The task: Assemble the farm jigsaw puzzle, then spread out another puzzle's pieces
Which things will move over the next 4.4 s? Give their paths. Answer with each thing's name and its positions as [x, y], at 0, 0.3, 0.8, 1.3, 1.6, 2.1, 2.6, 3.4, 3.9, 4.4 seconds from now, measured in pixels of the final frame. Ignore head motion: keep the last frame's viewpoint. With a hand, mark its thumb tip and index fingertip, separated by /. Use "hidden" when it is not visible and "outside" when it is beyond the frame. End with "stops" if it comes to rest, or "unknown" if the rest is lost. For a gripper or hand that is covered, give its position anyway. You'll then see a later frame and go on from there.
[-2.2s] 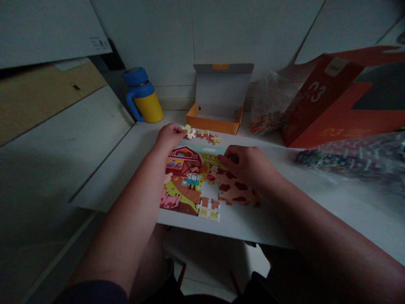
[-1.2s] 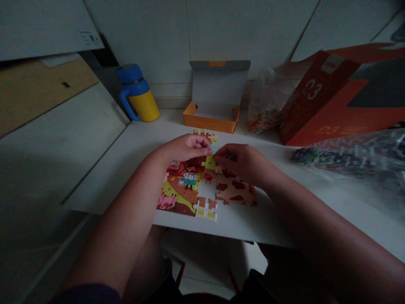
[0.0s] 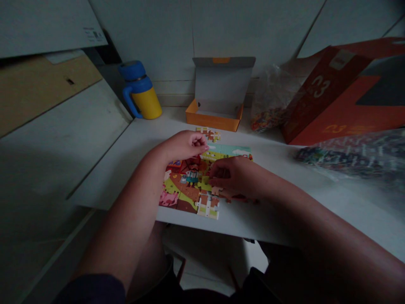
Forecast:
green puzzle piece with cow leg: [208, 184] [210, 182] [211, 182] [210, 181] [210, 180] [211, 180] [211, 180] [211, 181] [211, 181] [210, 176]
left hand: [208, 150]/[204, 151] [197, 192]/[195, 196] [200, 213]/[206, 214] [201, 216]/[207, 202] [201, 217]/[204, 204] [189, 211]/[201, 202] [199, 212]/[200, 201] [190, 212]/[203, 198] [194, 212]/[201, 198] [194, 212]/[201, 201]

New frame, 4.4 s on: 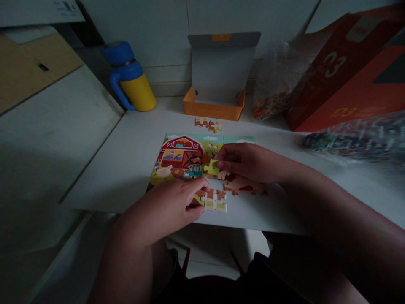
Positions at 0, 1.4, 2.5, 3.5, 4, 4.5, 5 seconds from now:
green puzzle piece with cow leg: [215, 169] [216, 175] [218, 170] [218, 171] [217, 176] [215, 181] [214, 181]
white fence puzzle piece: [216, 200] [216, 200] [216, 201] [215, 200] [209, 230] [210, 228] [211, 225]
left hand: [200, 207]/[206, 195] [199, 204]/[200, 193] [208, 214]/[208, 194] [206, 213]/[206, 194] [200, 227]/[197, 222] [204, 226]/[202, 220] [205, 224]/[201, 217]
right hand: [217, 168]/[222, 169] [218, 169]/[227, 173] [219, 164]/[225, 167] [219, 165]/[225, 168] [218, 170]/[223, 171] [216, 176]/[220, 174] [214, 178]/[220, 172]

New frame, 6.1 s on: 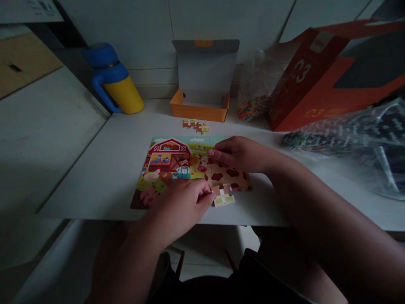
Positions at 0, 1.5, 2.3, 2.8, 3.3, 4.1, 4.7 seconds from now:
white fence puzzle piece: [222, 196] [230, 204] [227, 202] [227, 202] [232, 202] [224, 201] [224, 201]
white fence puzzle piece: [202, 128] [202, 128] [202, 128] [203, 127] [203, 125] [196, 157] [200, 201]
left hand: [212, 196]/[208, 201] [218, 207]/[229, 197] [217, 211]/[220, 201] [214, 210]/[218, 205] [221, 207]/[229, 202] [188, 158]/[190, 154] [205, 190]/[203, 191]
right hand: [207, 157]/[225, 164] [232, 121]/[236, 135] [206, 132]/[207, 122] [205, 134]/[210, 127] [206, 129]/[211, 127] [199, 163]/[214, 163] [202, 158]/[220, 164]

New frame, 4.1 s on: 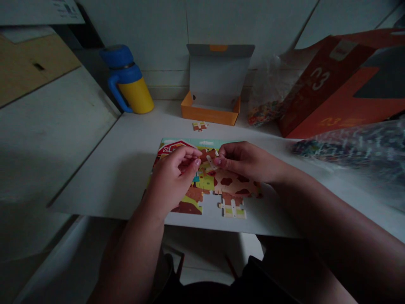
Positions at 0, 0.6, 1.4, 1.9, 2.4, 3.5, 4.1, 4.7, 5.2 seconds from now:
white fence puzzle piece: [209, 160] [211, 205] [215, 205] [215, 204] [217, 206] [213, 207] stops
fence corner puzzle piece: [200, 126] [200, 126] [200, 126] [200, 126] [200, 126] [203, 127] [193, 122] [234, 145] [264, 204]
left hand: [200, 161]/[201, 157] [216, 195]/[213, 195] [211, 201]/[210, 195] [214, 216]/[218, 202] [217, 213]/[221, 206] [205, 130]/[200, 125] [195, 129]/[194, 122] [230, 148]/[221, 140] [221, 161]/[216, 157]
right hand: [212, 167]/[225, 167] [214, 162]/[231, 169] [215, 162]/[225, 168] [215, 163]/[223, 168] [215, 163]/[222, 168] [230, 135]/[240, 147] [228, 137]/[238, 149] [237, 133]/[234, 138] [264, 191]/[257, 191]

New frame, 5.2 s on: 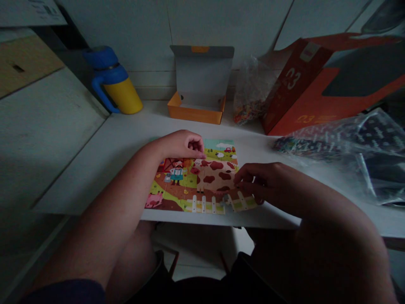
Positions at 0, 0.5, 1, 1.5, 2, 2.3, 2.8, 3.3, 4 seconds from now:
white fence puzzle piece: [214, 203] [214, 203] [214, 203] [214, 203] [214, 203] [214, 203] [212, 179] hidden hidden
white fence puzzle piece: [195, 203] [195, 203] [195, 203] [195, 203] [195, 203] [195, 203] [196, 178] hidden hidden
fence corner puzzle piece: [241, 198] [235, 203] [233, 204] [233, 205] [234, 205] [234, 205] [230, 179] hidden hidden
farm jigsaw puzzle: [190, 171] [190, 171] [190, 171] [190, 171] [190, 171] [190, 171] [191, 155] [190, 128] [190, 127]
small open orange box: [197, 97] [197, 97] [197, 97] [197, 97] [197, 97] [198, 99] [195, 73] [193, 91] [195, 98]
left hand: [205, 159]/[201, 155] [204, 159]/[201, 156] [204, 158]/[201, 156] [204, 158]/[201, 157] [207, 208]/[204, 173] [187, 216]/[194, 184] [185, 184]/[193, 167] [184, 136]/[189, 136] [187, 131]/[186, 127]
right hand: [242, 186]/[237, 187] [237, 196]/[239, 193] [237, 194]/[241, 195] [239, 210]/[240, 201] [220, 131]/[221, 116] [215, 121]/[217, 116] [222, 102]/[222, 98] [216, 113]/[216, 110] [215, 115]/[216, 111]

